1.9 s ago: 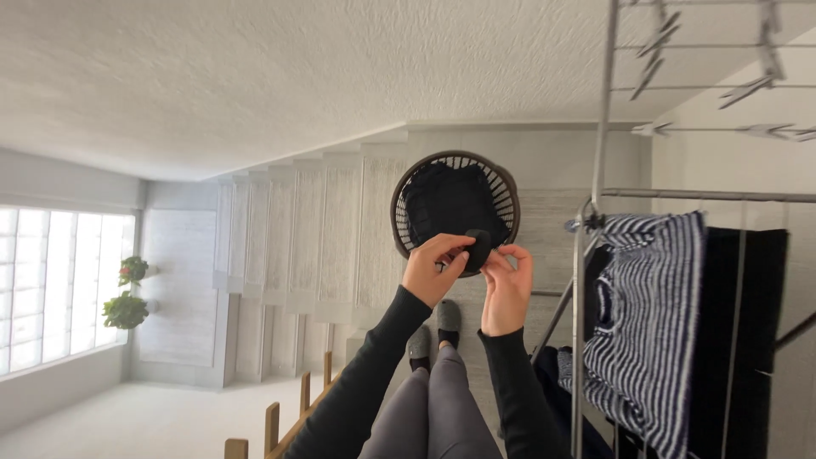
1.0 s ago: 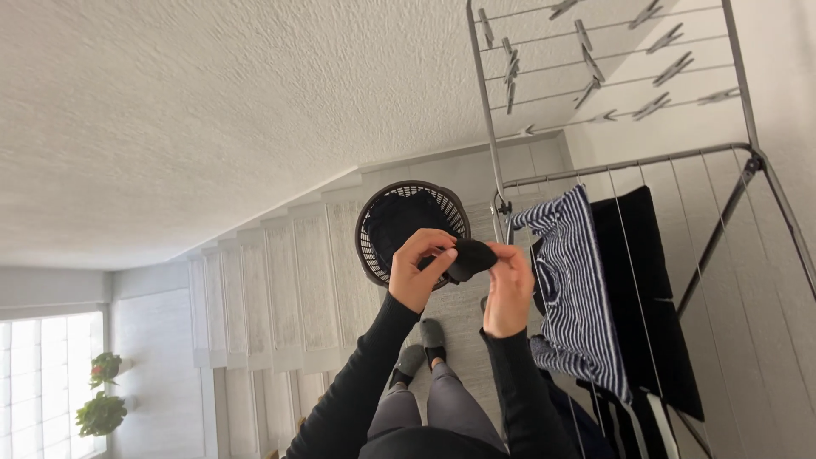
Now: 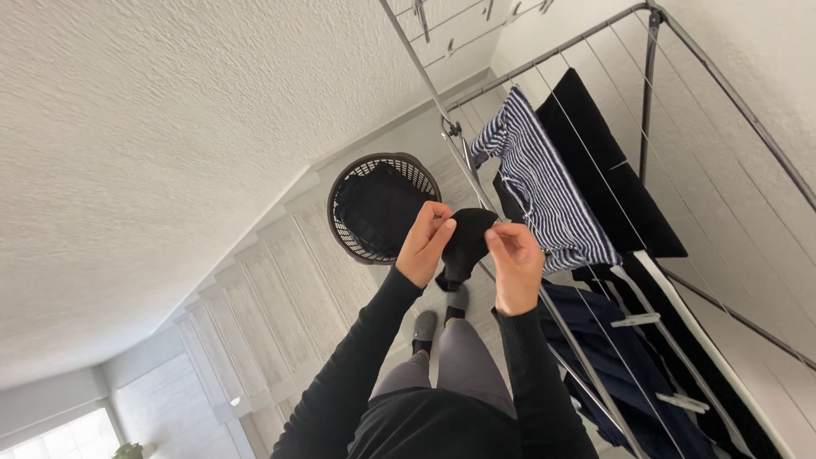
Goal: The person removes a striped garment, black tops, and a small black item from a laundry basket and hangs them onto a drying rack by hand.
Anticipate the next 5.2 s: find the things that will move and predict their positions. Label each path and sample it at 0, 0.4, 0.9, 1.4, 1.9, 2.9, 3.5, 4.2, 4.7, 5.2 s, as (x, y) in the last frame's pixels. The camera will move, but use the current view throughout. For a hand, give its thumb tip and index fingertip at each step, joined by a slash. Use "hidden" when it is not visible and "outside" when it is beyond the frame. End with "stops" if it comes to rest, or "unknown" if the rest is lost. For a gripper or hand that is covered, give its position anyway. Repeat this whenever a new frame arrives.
small black sock: (467, 242) (512, 260) (633, 324) (779, 438) outside outside outside outside outside outside
left hand: (448, 219)/(449, 222) (493, 236)/(494, 236) (612, 293)/(611, 297) (733, 382)/(725, 381) outside outside outside outside outside outside
right hand: (488, 231)/(493, 232) (535, 249)/(534, 246) (642, 316)/(643, 320) (780, 430)/(777, 427) outside outside outside outside outside outside

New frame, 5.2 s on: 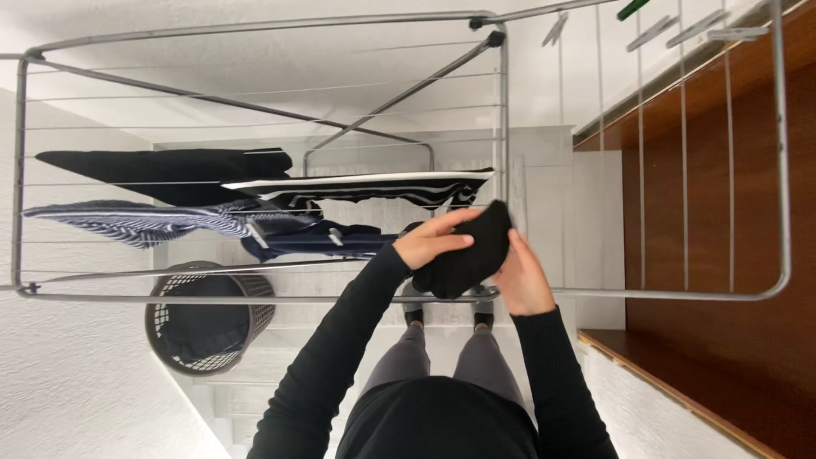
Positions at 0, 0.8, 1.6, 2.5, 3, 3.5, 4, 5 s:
small black sock: (468, 252) (540, 246) (552, 252) stops
left hand: (473, 242)/(486, 215) (540, 227)/(546, 222) (541, 241)/(547, 232) (553, 240)/(554, 235) (547, 239)/(551, 230) (538, 233)/(539, 225) (480, 253)/(483, 248) (161, 369)/(163, 362)
right hand: (515, 227)/(492, 216) (572, 256)/(564, 259) (563, 273)/(575, 273) (560, 276)/(573, 282) (561, 278)/(572, 283) (588, 261)/(584, 257) (515, 253)/(508, 251) (206, 339)/(200, 340)

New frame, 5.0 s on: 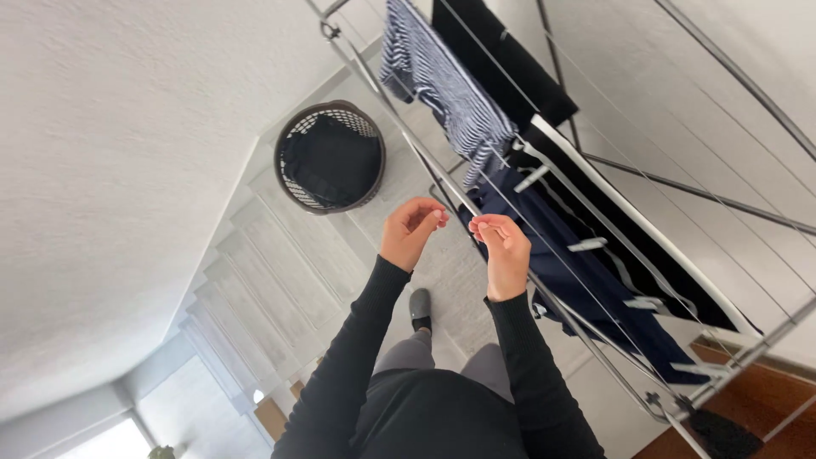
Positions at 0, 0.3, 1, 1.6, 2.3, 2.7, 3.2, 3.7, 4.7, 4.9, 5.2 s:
dark quilted jacket: (330, 161) (330, 161) (330, 161) (330, 161) (330, 161) (336, 164) (322, 150) (315, 142) (276, 137) (268, 131) (265, 128)
left hand: (439, 212)/(443, 209) (363, 182)/(367, 179) (257, 121)/(260, 116) (277, 127)/(278, 123) (308, 160)/(310, 157) (316, 166)/(317, 164) (341, 183)/(328, 167) (316, 172)/(305, 159) (260, 141)/(251, 146) (243, 137)/(232, 143) (229, 143)/(220, 148)
right hand: (480, 225)/(476, 222) (413, 188)/(409, 186) (320, 88)/(317, 90) (321, 120)/(322, 121) (353, 167)/(366, 162) (356, 177)/(375, 182) (337, 157)/(350, 164) (329, 155)/(329, 152) (325, 135)/(339, 159) (319, 130)/(329, 143) (307, 116)/(335, 112)

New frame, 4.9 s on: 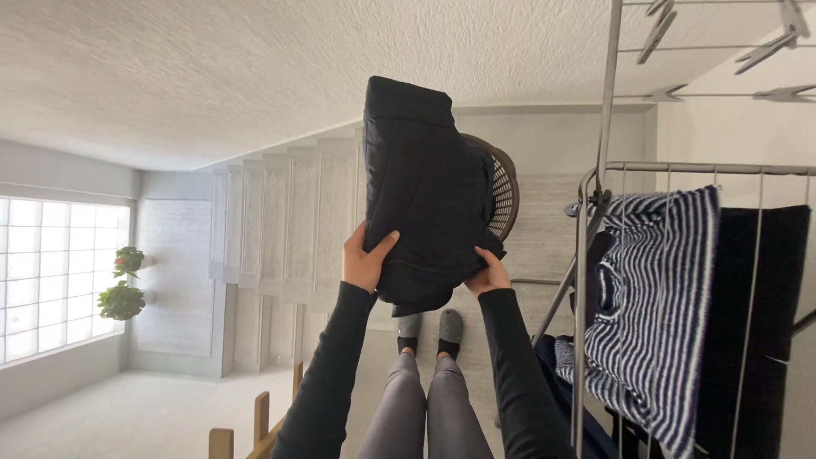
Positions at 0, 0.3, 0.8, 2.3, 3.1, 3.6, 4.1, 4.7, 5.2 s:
dark quilted jacket: (427, 201) (428, 210) (437, 234) (528, 287) (512, 356) (507, 365) (489, 310) (527, 182) (568, 116)
left hand: (403, 230)/(386, 214) (385, 233)/(370, 218) (386, 241)/(372, 225) (467, 254)/(466, 257) (558, 304)/(613, 374) (505, 404)/(616, 323) (523, 304)/(594, 260) (584, 162)/(638, 117) (601, 115)/(645, 75)
right hand: (476, 242)/(471, 245) (481, 240)/(508, 238) (487, 258)/(499, 242) (548, 323)/(572, 301) (555, 369)/(535, 376) (559, 375)/(529, 369) (549, 294)/(567, 302) (669, 175)/(675, 157) (675, 113)/(693, 75)

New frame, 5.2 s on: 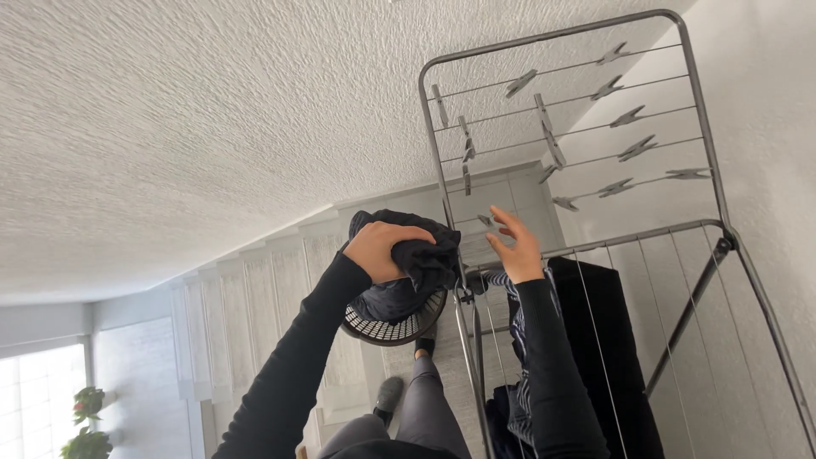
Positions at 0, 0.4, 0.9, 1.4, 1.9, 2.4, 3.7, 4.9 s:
dark quilted jacket: (405, 265) (413, 252) (407, 238) (403, 225) (402, 218) (402, 214) (403, 238) (374, 438)
gray clothespin: (485, 221) (484, 217) (495, 203) (489, 188) (488, 176) (493, 165) (487, 221) outside
gray clothespin: (467, 181) (467, 181) (467, 181) (465, 183) (472, 182) (489, 165) (477, 213) (461, 445)
gray clothespin: (469, 152) (469, 152) (469, 152) (469, 152) (469, 152) (469, 152) (468, 209) (466, 436)
left hand: (422, 267)/(440, 238) (428, 254)/(443, 224) (420, 228)/(437, 196) (416, 220)/(433, 187) (415, 214)/(432, 183) (415, 212)/(430, 181) (416, 245)/(430, 213) (392, 427)/(408, 395)
right hand: (489, 234)/(493, 207) (484, 226)/(481, 208) (495, 197)/(495, 187) (467, 188)/(465, 173) (464, 178)/(466, 170) (469, 167)/(473, 148) (493, 193)/(486, 187) (436, 437)/(447, 413)

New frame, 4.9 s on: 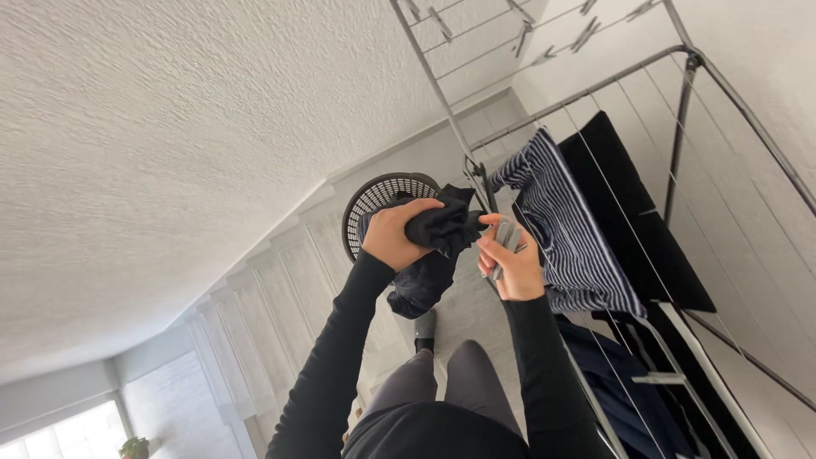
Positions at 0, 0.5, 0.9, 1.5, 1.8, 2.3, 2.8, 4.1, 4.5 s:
dark quilted jacket: (426, 249) (484, 315) (515, 366) (534, 386) (519, 360) (506, 343) (509, 334) (542, 333) (560, 344)
gray clothespin: (506, 249) (555, 343) (625, 397) (648, 402) (629, 379) (601, 348) (577, 325) (598, 369) (620, 401)
gray clothespin: (501, 240) (550, 340) (624, 395) (646, 404) (629, 380) (600, 348) (578, 324) (598, 367) (621, 399)
gray clothespin: (504, 232) (551, 333) (627, 388) (649, 399) (632, 376) (602, 345) (580, 322) (599, 363) (617, 390)
left hand: (438, 238)/(445, 201) (493, 317)/(508, 276) (513, 364)/(534, 334) (540, 371)/(549, 340) (529, 356)/(518, 329) (524, 331)/(510, 318) (525, 322)/(518, 316) (544, 330)/(549, 289) (523, 304)/(528, 306)
right hand: (478, 239)/(482, 219) (520, 346)/(522, 315) (599, 379)/(604, 376) (617, 383)/(623, 398) (608, 375)/(609, 369) (589, 353)/(585, 336) (568, 325)/(564, 303) (585, 360)/(597, 352) (609, 388)/(618, 384)

